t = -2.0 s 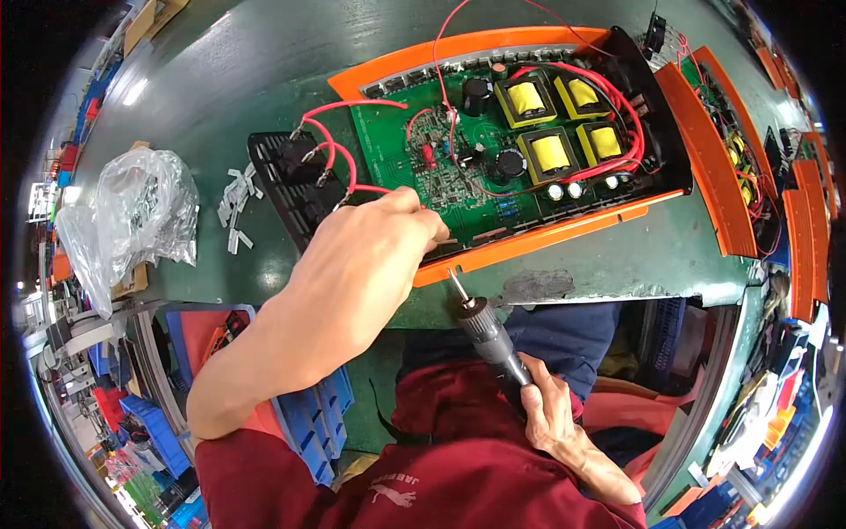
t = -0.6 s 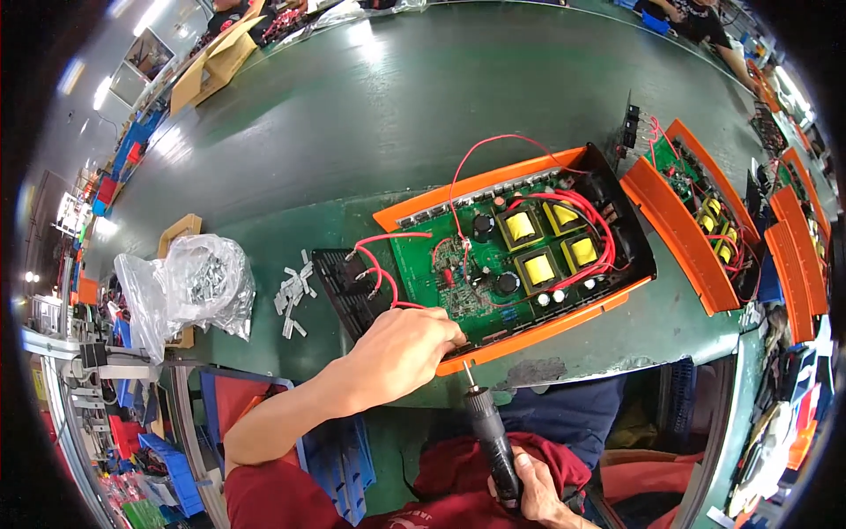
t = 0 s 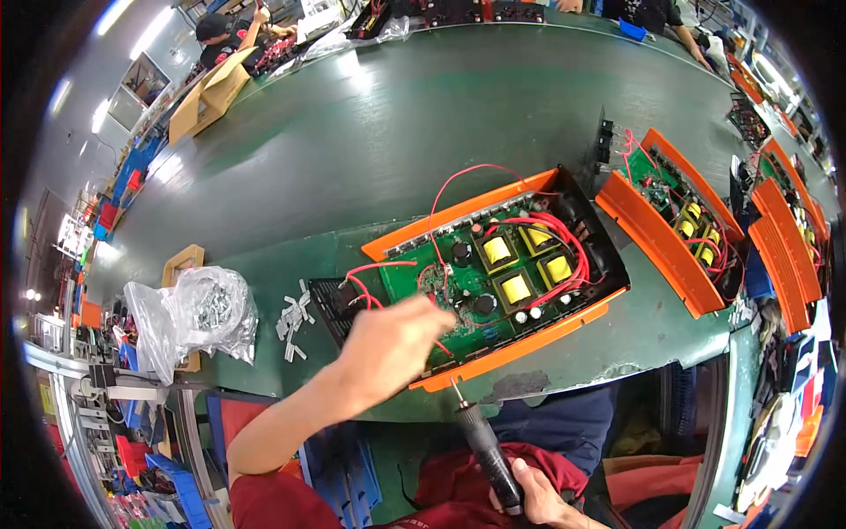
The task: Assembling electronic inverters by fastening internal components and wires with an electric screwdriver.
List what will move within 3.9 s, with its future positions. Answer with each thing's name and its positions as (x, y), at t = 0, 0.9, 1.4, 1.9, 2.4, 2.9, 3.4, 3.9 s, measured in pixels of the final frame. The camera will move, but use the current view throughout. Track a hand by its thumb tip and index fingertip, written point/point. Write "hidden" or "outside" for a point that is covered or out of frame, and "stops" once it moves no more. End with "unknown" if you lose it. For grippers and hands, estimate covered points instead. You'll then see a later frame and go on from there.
orange inverter with open circuit board: (482, 280) (447, 248) (452, 257) (496, 280) (513, 280) (484, 272) stops
black electric screwdriver: (488, 452) (604, 396) (681, 315) stops
left hand: (429, 332)/(442, 325) (400, 204)/(364, 217) (387, 275)/(353, 300) (428, 310)/(408, 305) (460, 335)/(439, 314) (509, 347)/(480, 342) (514, 287)/(469, 292) (529, 315)/(512, 314)
right hand: (515, 460)/(484, 493) (619, 417)/(588, 411) (623, 366)/(632, 357) (545, 411)/(545, 404) (619, 377)/(624, 392) (622, 217)/(632, 218) (605, 268)/(602, 253) (573, 285)/(566, 266)

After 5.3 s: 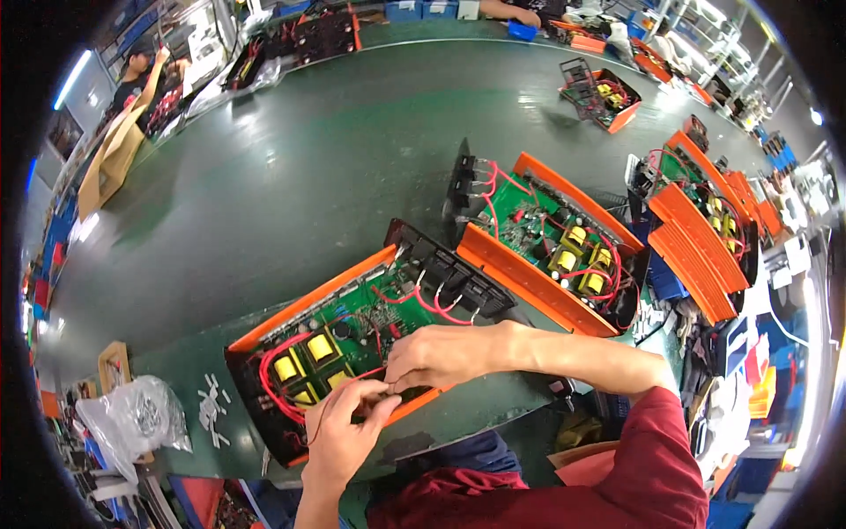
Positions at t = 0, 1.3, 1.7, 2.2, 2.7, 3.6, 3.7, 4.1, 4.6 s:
black electric screwdriver: (555, 380) (555, 380) (555, 380) (555, 380) (555, 380) (555, 380) (555, 380) (555, 380) (533, 359)
left hand: (390, 404)/(377, 387) (380, 412)/(372, 408) (390, 401)/(373, 395) (397, 420)/(387, 399) (401, 420)/(385, 397) (407, 412)/(389, 391) (407, 409)/(389, 388) (298, 467)/(294, 460) (223, 435)/(214, 432)
right hand: (398, 394)/(400, 390) (403, 399)/(385, 394) (408, 377)/(393, 375) (428, 387)/(411, 379) (425, 394)/(409, 386) (428, 385)/(410, 388) (428, 386)/(408, 387) (509, 324)/(498, 312) (547, 337)/(541, 320)

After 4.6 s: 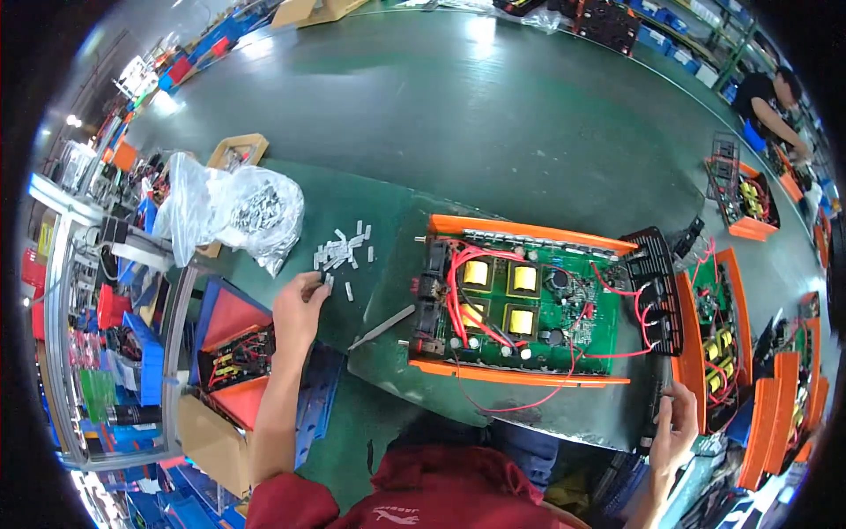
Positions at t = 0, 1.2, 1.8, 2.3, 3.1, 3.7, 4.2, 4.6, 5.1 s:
black electric screwdriver: (654, 410) (612, 447) (524, 456) (524, 457) (524, 460) (518, 463) (545, 461) (648, 435) (666, 403)
small metal clamp strip: (328, 282) (565, 350) hidden hidden hidden hidden hidden hidden hidden
left hand: (323, 288)/(313, 278) (536, 360)/(549, 347) (541, 365)/(554, 357) (548, 367)/(544, 365) (538, 374)/(551, 365) (537, 372)/(549, 370) (540, 356)/(546, 354) (549, 366)/(556, 355) (545, 367)/(548, 353)
right hand: (663, 402)/(667, 385) (584, 480)/(619, 455) (500, 489)/(523, 472) (518, 483)/(517, 479) (545, 485)/(513, 477) (538, 476)/(498, 481) (556, 479)/(531, 473) (626, 456)/(653, 444) (771, 424)/(781, 421)

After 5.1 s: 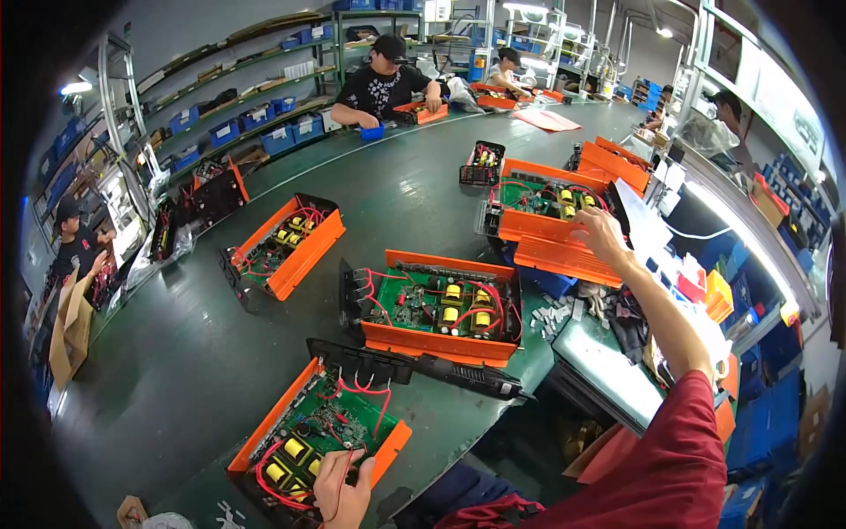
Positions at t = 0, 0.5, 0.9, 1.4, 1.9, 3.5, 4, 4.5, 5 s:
orange inverter with open circuit board: (288, 245) (288, 245) (288, 245) (251, 265) (255, 253) hidden hidden hidden hidden
left hand: (365, 465)/(356, 457) (367, 461)/(358, 453) (385, 462)/(370, 452) (388, 466)/(371, 464) (387, 467)/(370, 464) outside outside outside outside
right hand: (570, 237)/(573, 223) (582, 235)/(582, 221) (471, 223)/(463, 208) (288, 266)/(278, 258) (290, 244)/(284, 234) (470, 313)/(451, 306) unknown

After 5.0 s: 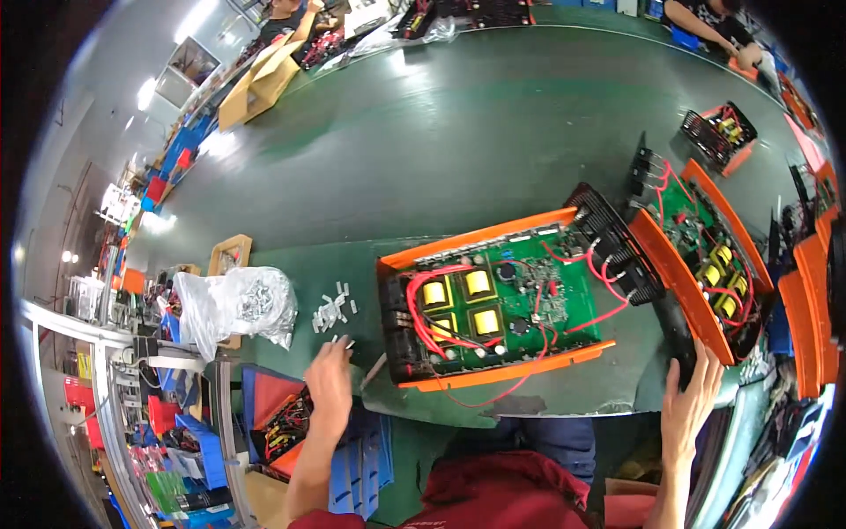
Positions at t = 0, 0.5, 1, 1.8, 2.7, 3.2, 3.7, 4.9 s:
black electric screwdriver: (678, 339) (658, 379) (578, 431) (581, 436) (599, 429) (546, 439) (542, 430) (537, 453)
small metal clamp strip: (349, 344) (582, 392) (577, 336) hidden hidden hidden hidden hidden
left hand: (340, 354)/(340, 342) (555, 400)/(566, 390) (559, 342)/(564, 333) (550, 350)/(566, 341) (352, 308)/(347, 304) (358, 350)/(351, 345) (506, 359)/(514, 344) (508, 365)/(513, 356)
right hand: (679, 366)/(697, 341) (644, 420)/(669, 396) (577, 464)/(575, 453) (602, 458)/(570, 463) (622, 446)/(600, 441) (568, 462)/(553, 455) (564, 456)/(549, 452) (574, 458)/(512, 484)

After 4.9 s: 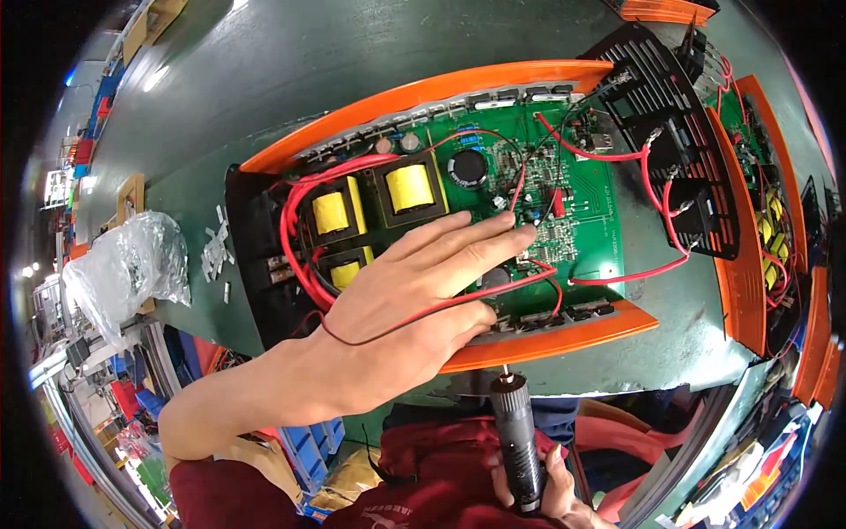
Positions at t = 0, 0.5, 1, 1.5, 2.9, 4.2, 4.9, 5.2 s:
black electric screwdriver: (517, 439) (518, 430) (570, 403) (549, 429) (482, 420) (476, 438) (483, 437) (516, 417)
left hand: (478, 335)/(487, 321) (472, 331)/(482, 318) (339, 422)/(343, 402) (208, 253)/(205, 244) (398, 331)/(389, 319) (407, 344)/(409, 332) (409, 351)/(399, 342) (377, 341)/(399, 332)
right hand: (563, 445)/(483, 459) (552, 436)/(485, 444) (589, 421)/(551, 410) (566, 451)/(537, 434) (505, 454)/(492, 424) (518, 442)/(449, 452) (509, 438)/(445, 450) (529, 446)/(515, 429)

